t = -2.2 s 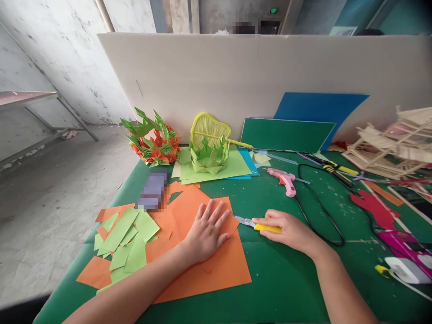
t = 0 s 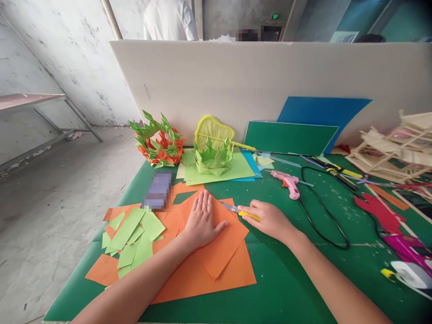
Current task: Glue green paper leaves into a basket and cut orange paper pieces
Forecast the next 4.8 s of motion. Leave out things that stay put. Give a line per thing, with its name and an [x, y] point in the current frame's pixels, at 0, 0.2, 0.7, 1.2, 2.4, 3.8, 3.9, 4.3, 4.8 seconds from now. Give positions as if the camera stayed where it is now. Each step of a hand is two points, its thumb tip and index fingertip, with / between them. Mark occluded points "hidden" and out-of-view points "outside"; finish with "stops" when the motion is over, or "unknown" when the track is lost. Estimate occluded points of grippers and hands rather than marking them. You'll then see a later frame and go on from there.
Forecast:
yellow utility knife: [244, 213] [237, 208] [229, 203] [253, 198] [262, 200] stops
orange paper sheet: [219, 241] [220, 241] [219, 242] [221, 242] [223, 237] [222, 210] [222, 211] [225, 214] [219, 215]
left hand: [228, 223]/[211, 196] [228, 223]/[211, 196] [227, 223]/[213, 196] [226, 222]/[219, 198] [207, 202]/[205, 207] [216, 206]/[218, 200] [216, 207]/[218, 200] [216, 208]/[216, 204] [208, 207]/[207, 206]
right hand: [245, 215]/[239, 207] [238, 209]/[232, 202] [226, 203]/[223, 195] [253, 199]/[249, 193] [240, 206]/[229, 197] [235, 212]/[236, 184] [236, 212]/[237, 184] [233, 214]/[241, 184] [230, 216]/[225, 195]

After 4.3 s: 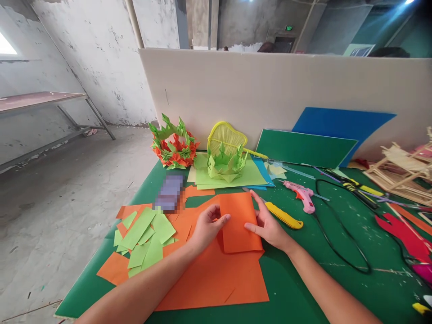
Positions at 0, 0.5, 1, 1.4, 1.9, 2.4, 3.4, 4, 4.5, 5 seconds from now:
orange paper sheet: [238, 222] [232, 223] [232, 228] [232, 228] [232, 228] [232, 228] [233, 228] [234, 230] [235, 227] [239, 225]
left hand: [231, 215]/[229, 211] [221, 214]/[219, 212] [219, 216]/[221, 215] [221, 218]/[221, 218] [225, 221]/[226, 221] [226, 222]/[228, 221] [224, 223]/[227, 222] [228, 235]/[231, 223] [230, 251]/[236, 219] [229, 252]/[234, 221]
right hand: [248, 223]/[255, 192] [243, 224]/[239, 202] [238, 232]/[225, 222] [239, 232]/[226, 221] [241, 231]/[227, 220] [241, 231]/[228, 219] [241, 232]/[228, 219] [241, 236]/[229, 219] [241, 243]/[237, 227] [250, 244]/[257, 236]

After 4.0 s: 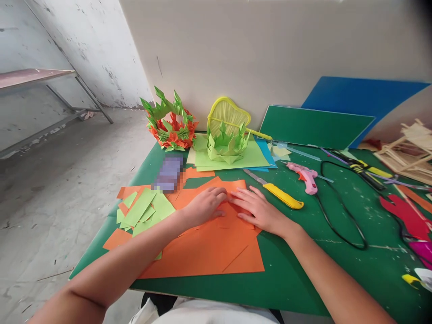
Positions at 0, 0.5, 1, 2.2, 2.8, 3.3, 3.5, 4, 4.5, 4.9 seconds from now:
left hand: [226, 214]/[228, 203] [227, 228]/[234, 199] [226, 228]/[232, 201] [228, 229]/[231, 201] [236, 229]/[227, 197] [234, 232]/[241, 199] [236, 229]/[239, 200] [238, 219]/[239, 200] [235, 227]/[240, 201] [234, 222]/[237, 203]
right hand: [238, 214]/[227, 199] [238, 220]/[235, 206] [247, 222]/[254, 214] [244, 177]/[249, 181] [275, 193]/[270, 183] [282, 199]/[273, 189] [314, 183]/[306, 182] [318, 189]/[311, 187] [282, 194]/[279, 183] [278, 198]/[271, 189]

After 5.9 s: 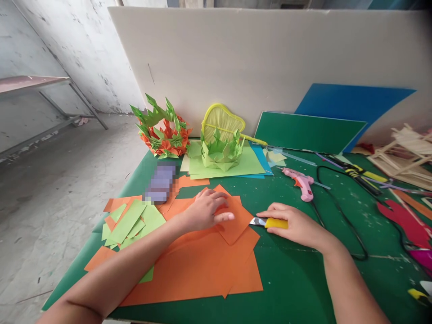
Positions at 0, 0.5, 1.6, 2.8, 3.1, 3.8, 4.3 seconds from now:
yellow utility knife: [270, 222] [266, 223] [267, 217] [259, 213] [246, 207] [244, 193] [284, 215]
left hand: [234, 220]/[229, 210] [230, 215]/[238, 207] [235, 227]/[242, 209] [235, 224]/[234, 201] [235, 224]/[231, 197] [235, 222]/[232, 197] [205, 200]/[209, 183]
right hand: [269, 227]/[258, 216] [262, 228]/[252, 216] [264, 219]/[255, 209] [257, 214]/[249, 205] [246, 206]/[241, 198] [249, 205]/[245, 192] [238, 236]/[227, 220]

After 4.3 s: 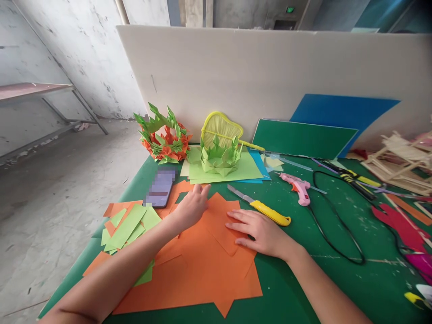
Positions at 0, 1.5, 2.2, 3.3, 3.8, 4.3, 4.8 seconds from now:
orange paper sheet: [227, 226] hidden hidden [224, 192] stops
orange paper sheet: [221, 270] [243, 217] [240, 222] [231, 225] [228, 227] stops
left hand: [205, 204]/[209, 188] [219, 197]/[221, 195] [233, 204]/[225, 194] [217, 203]/[217, 198] [214, 204]/[215, 200] [213, 205]/[215, 200] [216, 203]/[219, 206]
right hand: [237, 240]/[226, 225] [264, 206]/[253, 190] [246, 210]/[251, 186] [239, 216]/[238, 192] [233, 225]/[223, 214] stops

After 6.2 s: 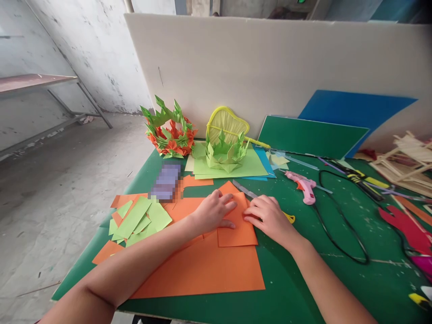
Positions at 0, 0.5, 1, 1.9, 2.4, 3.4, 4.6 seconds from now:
yellow utility knife: [255, 196] [255, 196] [255, 196] [268, 201] [271, 200] [262, 195] [266, 220]
orange paper sheet: [236, 223] [236, 222] [236, 223] [231, 219] [230, 214] [230, 213] [231, 208]
left hand: [236, 228]/[233, 207] [235, 229]/[233, 206] [237, 229]/[233, 206] [231, 220]/[239, 207] [230, 216]/[236, 199] [232, 226]/[236, 197] [222, 201]/[224, 205]
right hand: [247, 215]/[246, 216] [248, 211]/[253, 216] [246, 203]/[245, 199] [269, 205]/[262, 193] [273, 203]/[266, 194] [265, 210]/[254, 218] [267, 222]/[255, 216]

